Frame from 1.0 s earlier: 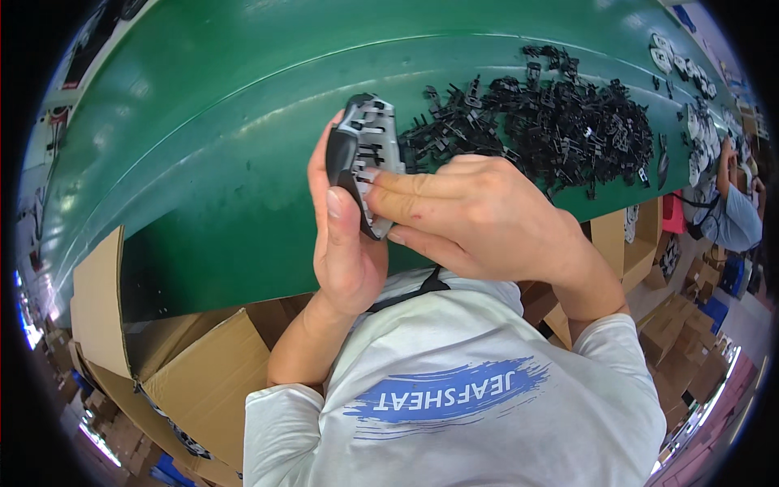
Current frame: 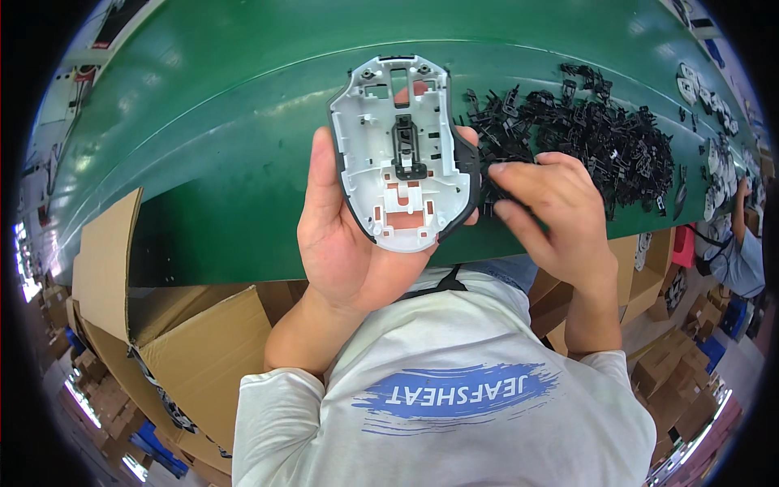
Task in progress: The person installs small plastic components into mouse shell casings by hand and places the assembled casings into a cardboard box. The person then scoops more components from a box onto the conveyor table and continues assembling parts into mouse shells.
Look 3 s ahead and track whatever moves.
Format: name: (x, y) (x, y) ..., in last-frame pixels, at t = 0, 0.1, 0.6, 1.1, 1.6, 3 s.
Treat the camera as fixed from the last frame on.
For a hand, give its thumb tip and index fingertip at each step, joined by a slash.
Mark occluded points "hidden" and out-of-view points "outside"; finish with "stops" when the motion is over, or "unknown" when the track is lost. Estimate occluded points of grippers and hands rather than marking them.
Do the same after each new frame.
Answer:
black and white mouse shell: (402, 152) (394, 152) (88, 285) hidden hidden hidden
small black plastic clip: hidden hidden hidden hidden (524, 135) outside
left hand: (306, 137)/(406, 87) (299, 133)/(403, 82) (75, 336)/(66, 279) (126, 407)/(142, 404) (69, 284)/(60, 269) outside
right hand: (502, 215)/(497, 180) (495, 222)/(484, 185) (497, 162)/(494, 154) (503, 152)/(493, 139) (526, 135)/(519, 121) unknown

